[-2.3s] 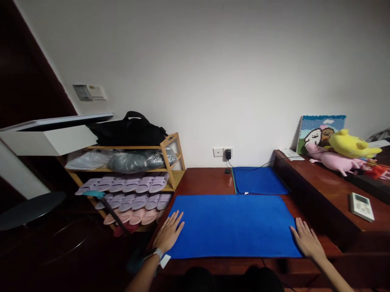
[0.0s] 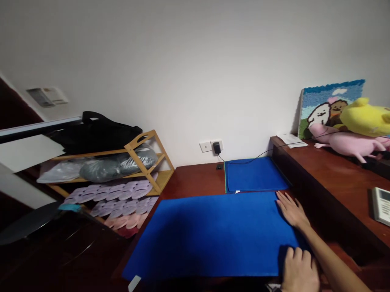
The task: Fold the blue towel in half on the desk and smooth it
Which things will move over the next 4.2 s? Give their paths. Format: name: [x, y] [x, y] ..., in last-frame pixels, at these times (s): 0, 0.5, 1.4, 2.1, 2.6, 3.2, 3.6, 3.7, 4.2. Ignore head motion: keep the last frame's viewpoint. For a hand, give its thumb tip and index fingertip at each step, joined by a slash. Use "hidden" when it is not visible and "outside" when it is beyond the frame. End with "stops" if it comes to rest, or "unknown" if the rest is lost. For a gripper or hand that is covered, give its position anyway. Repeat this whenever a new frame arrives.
blue towel: [218, 234] [221, 234] [165, 251] [161, 255] [123, 277] outside outside outside outside
left hand: [315, 269]/[312, 265] [293, 270]/[291, 264] [109, 291]/outside [107, 290]/[122, 282] outside/[68, 285] outside outside outside outside
right hand: [277, 201]/[276, 193] [277, 196]/[277, 194] [158, 206]/[156, 206] [155, 210]/[154, 208] [161, 196]/[167, 192] [166, 267]/[177, 242] outside/[204, 250] outside/[206, 256] [225, 271]/[233, 255]

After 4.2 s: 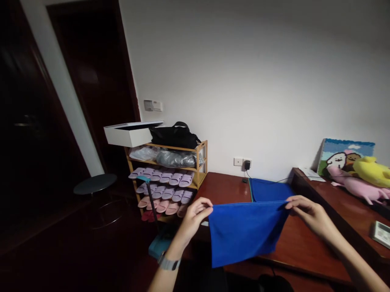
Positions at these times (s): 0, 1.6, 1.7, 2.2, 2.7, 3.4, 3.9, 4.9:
blue towel: [246, 231] [237, 225] [237, 224] [237, 226] [234, 227] [238, 230] stops
left hand: [214, 208]/[212, 207] [204, 236]/[206, 238] [205, 236]/[205, 238] [203, 232]/[204, 233] [254, 209]/[255, 204] [227, 202]/[225, 195] stops
right hand: [291, 206]/[288, 209] [264, 228]/[262, 223] [261, 218]/[260, 211] [257, 212]/[259, 206] stops

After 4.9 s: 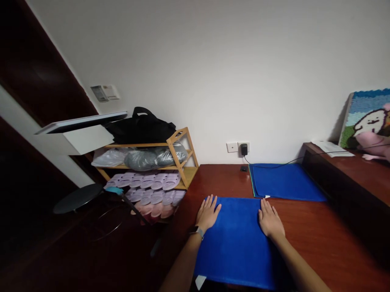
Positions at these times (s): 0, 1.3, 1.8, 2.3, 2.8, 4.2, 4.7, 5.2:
left hand: [220, 205]/[216, 196] [218, 205]/[215, 196] [220, 205]/[216, 196] [257, 219]/[254, 205] [219, 222]/[214, 209] [238, 234]/[233, 218] [214, 230]/[208, 216] [214, 228]/[207, 215]
right hand: [260, 210]/[262, 201] [260, 211]/[262, 201] [260, 217]/[263, 206] [261, 218]/[263, 206] [261, 218]/[264, 207] [263, 234]/[266, 219] [263, 235]/[267, 221] [264, 249]/[268, 231]

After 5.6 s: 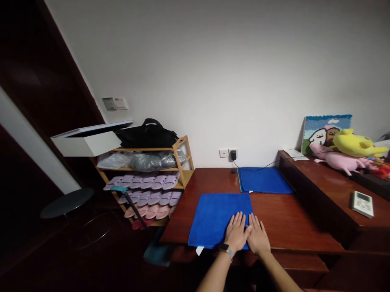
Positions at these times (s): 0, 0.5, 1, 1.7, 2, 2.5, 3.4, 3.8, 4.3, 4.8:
left hand: [250, 228]/[247, 214] [206, 225]/[203, 214] [205, 224]/[202, 213] [245, 252]/[243, 229] [219, 248]/[225, 234] [204, 247]/[210, 243] [206, 245]/[209, 246] [204, 244]/[206, 250] [206, 246]/[206, 251] [221, 248]/[221, 251]
right hand: [248, 229]/[249, 217] [247, 227]/[250, 216] [245, 225]/[248, 215] [246, 232]/[248, 220] [246, 232]/[248, 220] [246, 233]/[248, 221] [248, 236]/[248, 224] [259, 255]/[249, 244] [260, 256]/[251, 248] [257, 255]/[248, 248]

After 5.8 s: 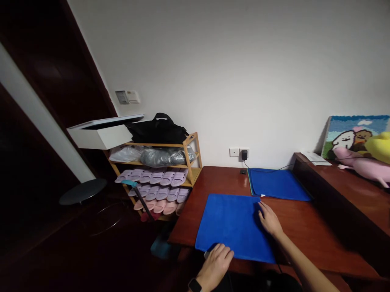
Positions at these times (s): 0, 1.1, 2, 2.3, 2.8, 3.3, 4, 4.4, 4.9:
left hand: [229, 256]/[233, 257] [223, 200]/[219, 193] [219, 199]/[214, 193] [242, 199]/[238, 192] [225, 209]/[220, 200] [218, 210]/[213, 202] [225, 206]/[220, 198] [252, 221]/[249, 210] [221, 222]/[216, 209]
right hand: [260, 210]/[258, 203] [254, 207]/[256, 199] [253, 205]/[256, 198] [254, 205]/[257, 198] [254, 206]/[257, 198] [255, 207]/[258, 200] [255, 216]/[258, 207] stops

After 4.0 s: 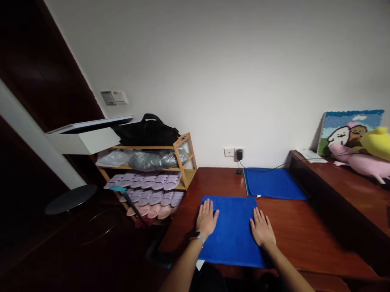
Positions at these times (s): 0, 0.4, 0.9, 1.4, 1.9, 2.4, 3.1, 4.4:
blue towel: [232, 230] [226, 231] [230, 229] [227, 228] [225, 227] [227, 229] [216, 222] [216, 224]
left hand: [219, 211]/[214, 202] [248, 226]/[245, 213] [215, 228]/[210, 214] [215, 226]/[211, 213] [253, 234]/[250, 220] [207, 235]/[202, 222] [196, 227]/[194, 215] [190, 253]/[189, 236]
right hand: [250, 219]/[254, 209] [252, 221]/[254, 211] [251, 219]/[255, 209] [252, 233]/[255, 221] [253, 234]/[254, 221] unknown

